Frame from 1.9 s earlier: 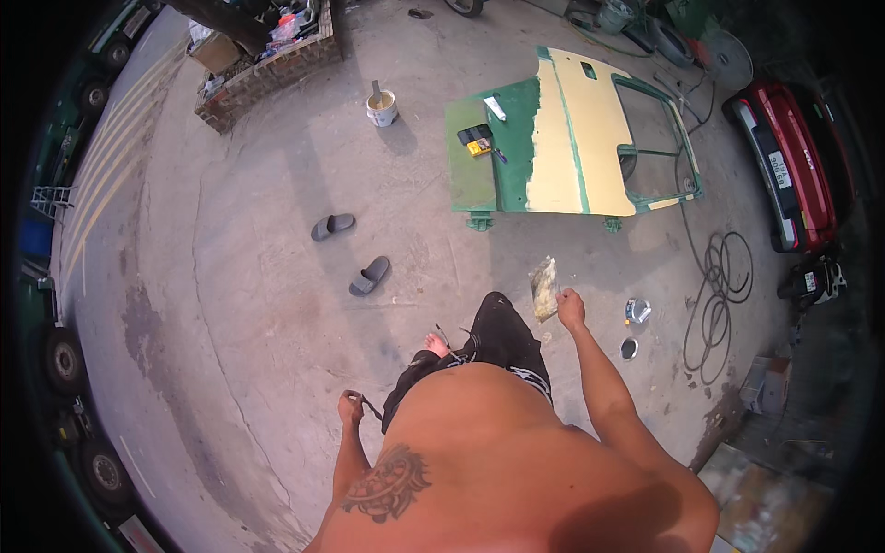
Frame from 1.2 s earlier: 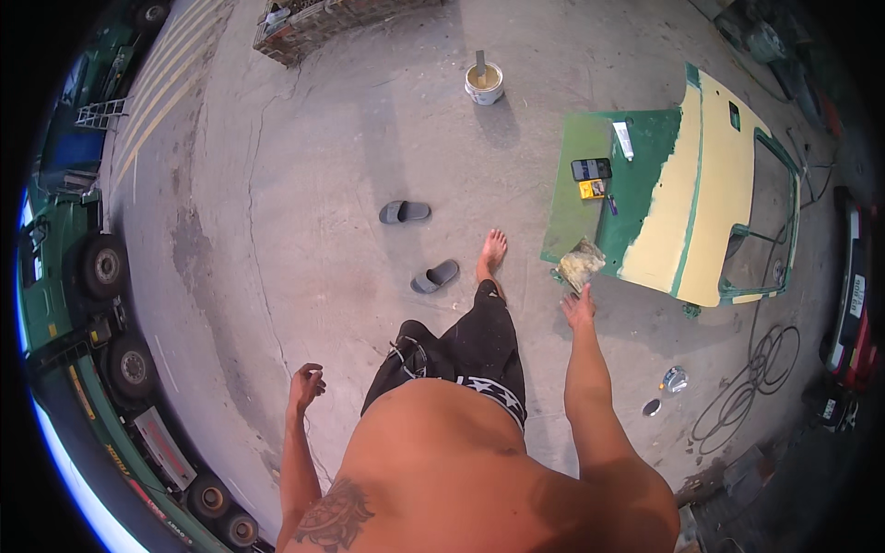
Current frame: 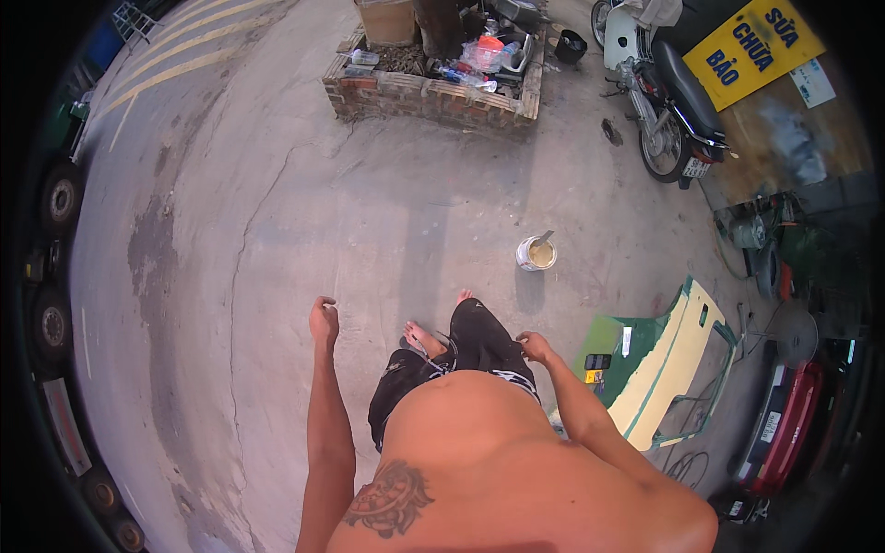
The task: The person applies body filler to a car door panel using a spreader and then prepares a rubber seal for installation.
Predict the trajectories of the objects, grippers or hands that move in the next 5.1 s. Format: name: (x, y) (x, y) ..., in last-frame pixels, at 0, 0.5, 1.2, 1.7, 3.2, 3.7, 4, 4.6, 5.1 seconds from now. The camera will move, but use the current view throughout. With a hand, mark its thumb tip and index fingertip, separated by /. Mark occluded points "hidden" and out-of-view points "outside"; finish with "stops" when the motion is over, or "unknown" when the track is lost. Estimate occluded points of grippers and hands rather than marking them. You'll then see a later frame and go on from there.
left hand: (329, 313)/(331, 303) (296, 343)/(296, 343) (293, 274)/(293, 276) (215, 262)/(223, 268) (235, 342)/(239, 342) (201, 342)/(205, 342) (188, 367)/(194, 366) (182, 295)/(188, 292) (169, 332)/(172, 335)
right hand: (516, 343)/(516, 340) (478, 260)/(483, 262) (418, 146)/(421, 148) (349, 124)/(353, 127) (228, 196)/(233, 197) (132, 275)/(133, 275) (136, 286)/(137, 285) (168, 306)/(170, 304) (172, 308)/(173, 308)

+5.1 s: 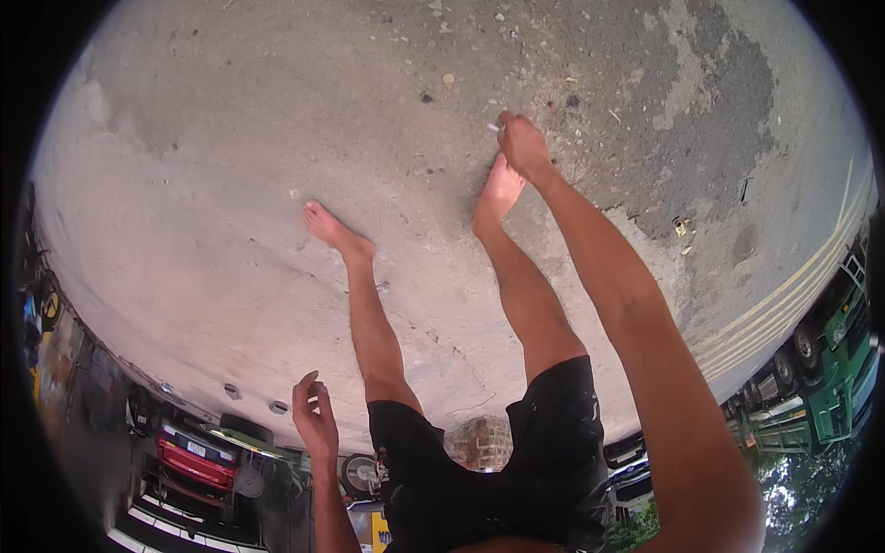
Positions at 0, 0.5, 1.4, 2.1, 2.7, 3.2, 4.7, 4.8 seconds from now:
small thin scraper piece: (494, 129) (354, 490) hidden (174, 499) (158, 494) (169, 487) (174, 474) (175, 475)
left hand: (329, 391)/(322, 376) (343, 504)/(330, 492) unknown
right hand: (500, 134)/(502, 127) (373, 488)/(360, 476) unknown

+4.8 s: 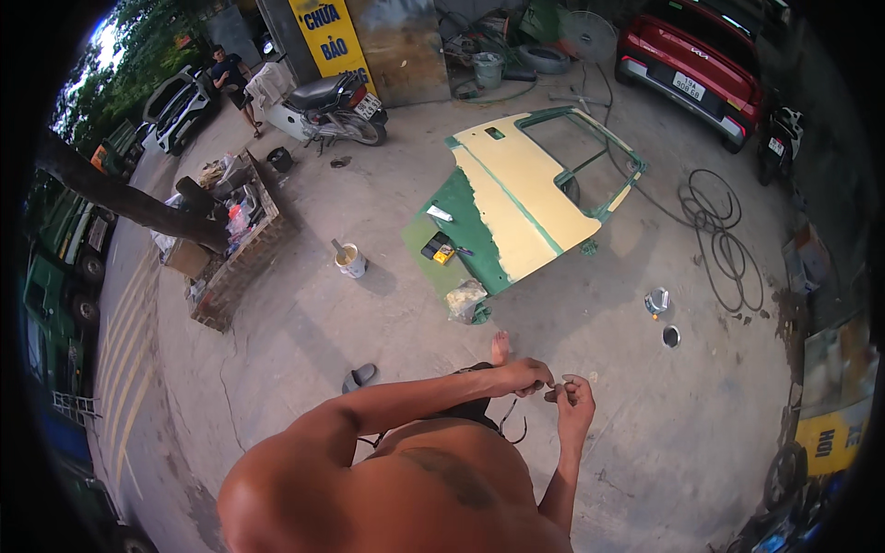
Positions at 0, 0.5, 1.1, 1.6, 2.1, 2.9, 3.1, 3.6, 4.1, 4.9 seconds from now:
small thin scraper piece: (557, 386) (614, 360) (642, 219) (677, 191) (728, 144) (686, 103) (661, 85) (623, 78) (602, 47) (597, 93)
left hand: (551, 378)/(550, 383) (611, 361)/(604, 363) (637, 220)/(633, 225) (680, 185)/(678, 190) (728, 141)/(726, 147) (683, 99)/(682, 107) (659, 80)/(663, 89) (619, 79)/(624, 83) (601, 45)/(601, 48) (597, 92)/(596, 94)
right hand: (564, 387)/(568, 379) (612, 363)/(617, 358) (641, 221)/(642, 216) (678, 197)/(679, 196) (730, 146)/(727, 145) (691, 105)/(688, 103) (665, 87)/(662, 85) (625, 77)/(627, 77) (606, 47)/(606, 48) (599, 93)/(599, 95)

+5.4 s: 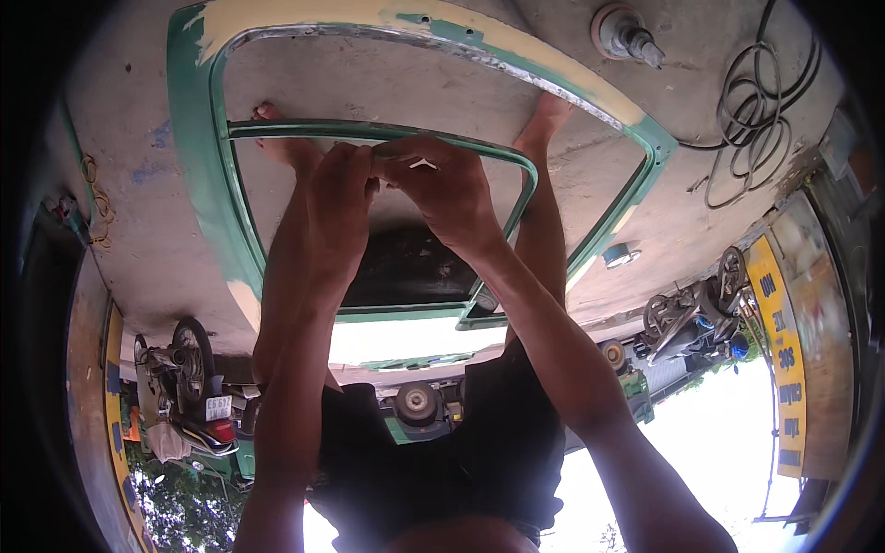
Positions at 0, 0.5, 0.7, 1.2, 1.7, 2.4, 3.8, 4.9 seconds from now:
small thin scraper piece: (376, 163) (409, 131) (496, 38) (486, 27) (488, 22) (490, 35) hidden (393, 126)
left hand: (357, 159)/(364, 173) (390, 116)/(396, 165) (401, 122)/(407, 164) (397, 134)/(400, 155) (394, 130)/(402, 156) (390, 124)/(400, 138) (348, 136)/(362, 126) (389, 138)/(397, 114)
right hand: (386, 168)/(383, 157) (425, 130)/(426, 116) (491, 47)/(495, 37) (484, 34)/(485, 24) (488, 25)/(502, 1) (489, 44)/(501, 37) (502, 74)/(476, 38) (406, 137)/(401, 127)

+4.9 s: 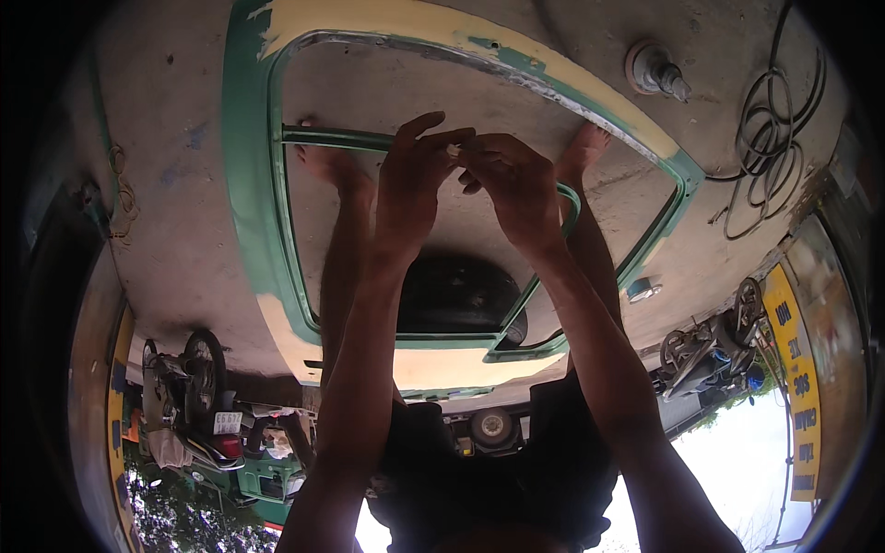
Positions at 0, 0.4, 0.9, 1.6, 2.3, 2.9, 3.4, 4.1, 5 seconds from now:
small thin scraper piece: (458, 147) (455, 134) (460, 134) (472, 136) (504, 117) (472, 123) (489, 132) (462, 129) (508, 46)
left hand: (454, 157)/(460, 135) (444, 146)/(445, 131) (455, 151)/(451, 134) (462, 145)/(459, 145) (448, 137)/(442, 135) (458, 136)/(461, 128) (488, 141)/(487, 127) (450, 119)/(456, 157) (446, 120)/(464, 133)
right hand: (471, 158)/(465, 148) (474, 135)/(458, 142) (470, 139)/(473, 137) (477, 135)/(477, 127) (497, 121)/(498, 129) (480, 122)/(481, 122) (485, 106)/(492, 142) (475, 138)/(469, 124) (506, 58)/(515, 48)

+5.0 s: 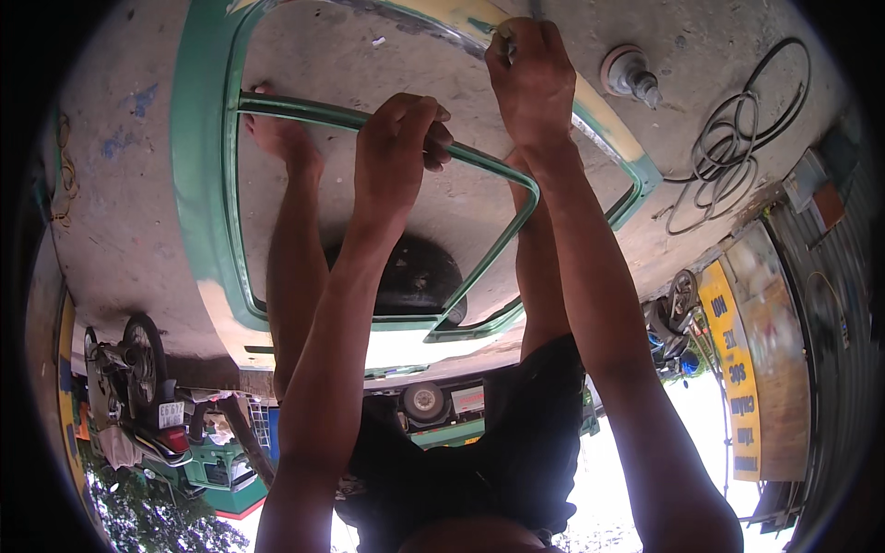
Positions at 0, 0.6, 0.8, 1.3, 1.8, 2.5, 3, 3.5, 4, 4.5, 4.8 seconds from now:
small thin scraper piece: (503, 33) (498, 22) (513, 34) (497, 31) (497, 35) (528, 24) (526, 25) (534, 27) hidden hidden hidden
left hand: (430, 103)/(445, 119) (427, 103)/(444, 117) (425, 102)/(442, 117) (427, 103)/(442, 115) (421, 101)/(437, 114) (417, 100)/(433, 111) (428, 105)/(443, 116) (427, 104)/(442, 114) (437, 107)/(450, 120) (421, 111)/(435, 123) (385, 111)/(395, 117)
right hand: (498, 44)/(512, 36) (490, 34)/(511, 36) (497, 42)/(519, 44) (507, 36)/(509, 27) (503, 37)/(513, 34) (515, 25)/(529, 1) (498, 31)/(502, 16) (522, 14)/(517, 9) (506, 33)/(518, 25) (440, 27)/outside outside

